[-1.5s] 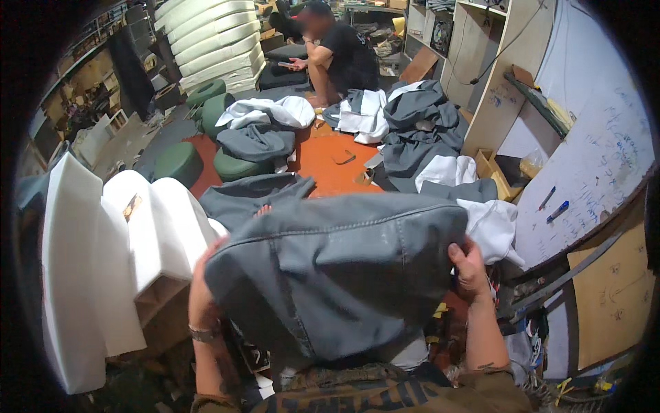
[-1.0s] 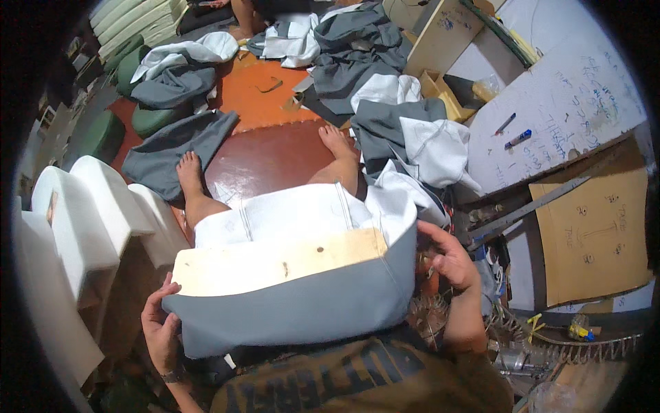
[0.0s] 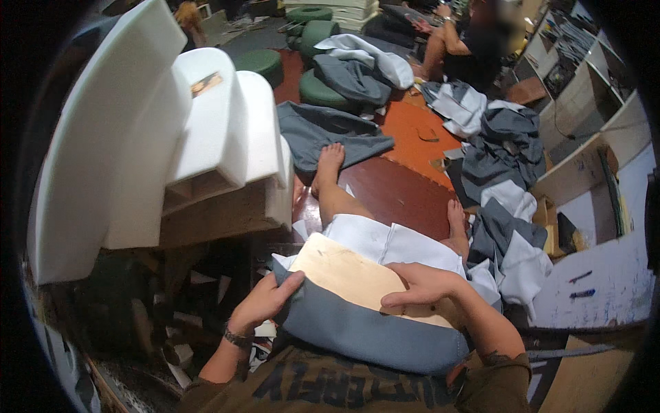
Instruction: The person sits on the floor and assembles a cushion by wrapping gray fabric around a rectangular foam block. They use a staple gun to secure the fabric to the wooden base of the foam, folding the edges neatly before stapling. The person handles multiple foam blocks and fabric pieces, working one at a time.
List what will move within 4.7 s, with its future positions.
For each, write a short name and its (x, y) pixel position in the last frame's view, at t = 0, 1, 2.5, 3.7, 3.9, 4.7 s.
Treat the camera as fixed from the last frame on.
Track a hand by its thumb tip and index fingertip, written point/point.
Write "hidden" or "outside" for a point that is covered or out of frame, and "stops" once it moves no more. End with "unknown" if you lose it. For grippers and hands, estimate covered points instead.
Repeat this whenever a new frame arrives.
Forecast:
gray fabric cushion cover: (361, 332) (389, 221) (420, 239) (415, 229) (415, 228) (404, 240)
foam block with wooden base: (356, 279) (474, 290) (409, 283) (399, 270) (400, 273) (391, 284)
left hand: (305, 275)/(304, 269) (367, 268)/(314, 174) (285, 223)/(300, 198) (288, 219)/(304, 193) (295, 205)/(298, 198) (319, 186)/(316, 202)
right hand: (378, 305)/(377, 274) (466, 218)/(454, 182) (480, 277)/(487, 261) (473, 286)/(481, 270) (492, 267)/(485, 261) (480, 225)/(477, 228)

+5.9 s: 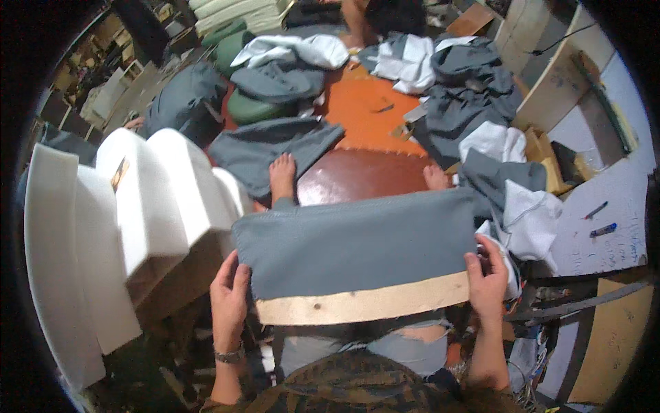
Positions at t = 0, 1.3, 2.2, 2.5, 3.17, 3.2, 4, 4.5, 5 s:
gray fabric cushion cover: (356, 246) (355, 247) (369, 235) (385, 234) (407, 225) (406, 226) (379, 219) (373, 135) (356, 237)
foam block with wooden base: (363, 304) (362, 309) (361, 301) (371, 301) (389, 289) (389, 288) (367, 278) (374, 219) (366, 300)
left hand: (245, 264)/(240, 250) (256, 272)/(256, 276) (215, 220)/(208, 205) (431, 181)/(417, 170) (452, 189)/(451, 176) (453, 189)/(452, 176) (239, 208)/(230, 198) (167, 187)/(173, 164) (227, 253)/(243, 251)
right hand: (466, 256)/(475, 238) (472, 264)/(476, 240) (449, 263)/(453, 250) (450, 265)/(457, 250) (460, 260)/(459, 243) (460, 260)/(460, 243) (451, 247)/(456, 242) (523, 170)/(511, 149) (469, 242)/(465, 227)

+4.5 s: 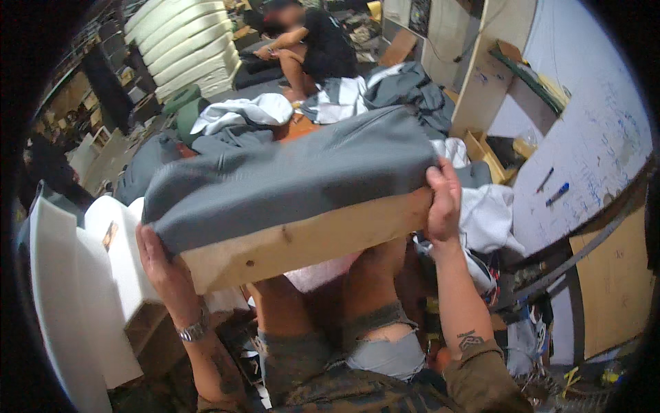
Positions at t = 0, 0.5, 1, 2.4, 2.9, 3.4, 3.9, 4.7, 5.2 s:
gray fabric cushion cover: (294, 181) (308, 265) (309, 266) (310, 273) (331, 267) (331, 262) (305, 261) (295, 271) (291, 275)
foam block with wooden base: (307, 243) (328, 316) (326, 318) (322, 330) (344, 313) (343, 312) (353, 319) (312, 331) (319, 334)
left hand: (154, 241)/(156, 224) (207, 296)/(221, 294) (218, 296)/(229, 298) (285, 231)/(275, 214) (366, 216)/(359, 211) (368, 214)/(360, 206) (359, 302)/(368, 266) (208, 312)/(220, 309) (217, 325)/(225, 325)
right hand: (432, 171)/(420, 158) (412, 249)/(405, 237) (409, 248)/(408, 236) (374, 260)/(375, 248) (395, 267)/(391, 250) (394, 266)/(388, 253) (393, 271)/(387, 258) (398, 272)/(388, 257) (403, 259)/(402, 247)

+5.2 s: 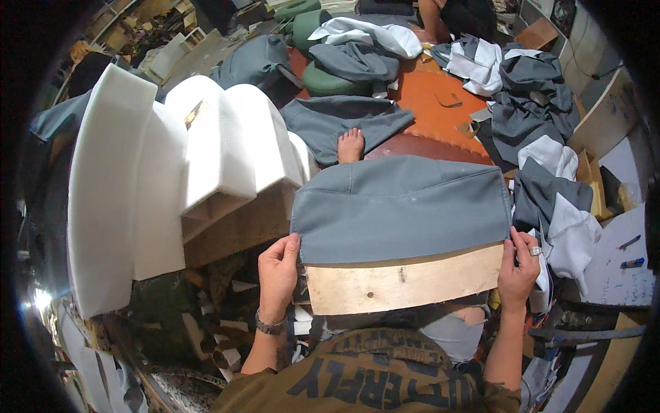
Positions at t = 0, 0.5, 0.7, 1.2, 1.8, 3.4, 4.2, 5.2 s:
gray fabric cushion cover: (402, 210) (404, 212) (407, 210) (418, 214) (414, 205) (435, 209) (421, 215) (388, 214)
foam block with wooden base: (404, 283) (406, 282) (411, 280) (415, 279) (423, 273) (490, 273) (460, 296) (399, 285)
left hand: (295, 236)/(302, 238) (299, 243)/(306, 245) (306, 240)/(309, 240) (290, 241)/(296, 237) (310, 234)/(304, 223) (482, 287)/(500, 241) (478, 276)/(495, 241) (298, 247)/(305, 246)
right hand: (509, 243)/(513, 230) (509, 243)/(515, 232) (511, 242)/(515, 234) (509, 239)/(512, 234) (511, 205)/(498, 209) (508, 252)/(508, 238) (504, 249)/(512, 231) (502, 227)/(505, 207)

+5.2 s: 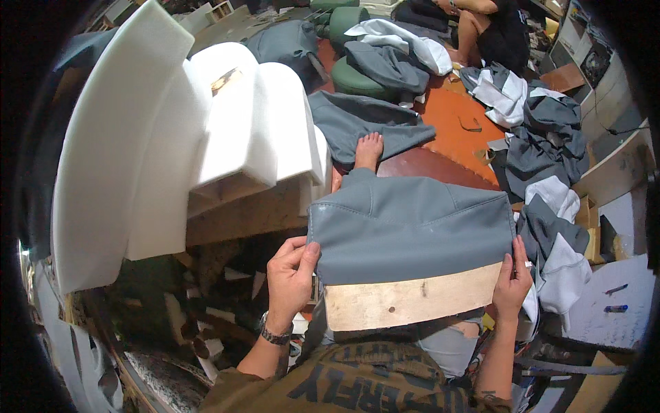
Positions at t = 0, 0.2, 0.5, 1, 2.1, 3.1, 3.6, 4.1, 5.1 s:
gray fabric cushion cover: (410, 227) (412, 225) (428, 218) (444, 229) (415, 210) (447, 220) (447, 228) (444, 224) (422, 224)
foam block with wooden base: (410, 299) (413, 297) (422, 287) (431, 296) (430, 292) (439, 310) (398, 290) (389, 284) (408, 292)
left hand: (315, 247)/(320, 246) (326, 270)/(317, 242) (350, 253)/(333, 225) (328, 253)/(330, 224) (488, 255)/(501, 220) (491, 270)/(519, 247) (473, 297)/(501, 266) (481, 298)/(508, 265) (313, 216)/(310, 235)
right hand: (510, 258)/(515, 240) (511, 255)/(513, 239) (517, 262)/(519, 247) (523, 278)/(533, 267) (495, 265)/(503, 258) (493, 276)/(502, 265) (500, 281)/(505, 268) (503, 277)/(503, 267) (496, 277)/(505, 257)

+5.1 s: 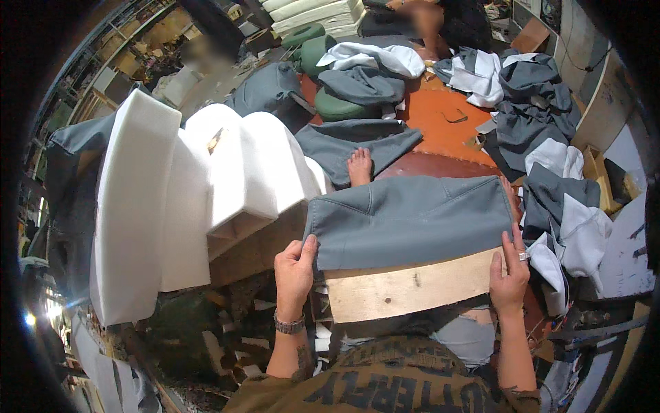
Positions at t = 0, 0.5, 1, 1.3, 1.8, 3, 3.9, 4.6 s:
gray fabric cushion cover: (409, 222) (413, 225) (415, 226) (418, 226) (428, 212) (455, 228) (420, 216) (440, 222)
foam block with wooden base: (410, 288) (414, 288) (416, 286) (421, 288) (425, 280) (460, 277) (451, 278) (482, 276)
left hand: (312, 237)/(314, 254) (318, 246)/(320, 263) (324, 249)/(320, 243) (343, 278)/(340, 249) (416, 240)/(410, 194) (495, 192)/(488, 185) (493, 200)/(487, 191) (483, 287)/(497, 242)
right hand: (500, 255)/(504, 233) (506, 253)/(512, 231) (507, 253)/(514, 232) (503, 253)/(509, 232) (478, 259)/(500, 232) (504, 247)/(508, 239) (503, 259)/(507, 244) (517, 267)/(519, 258)

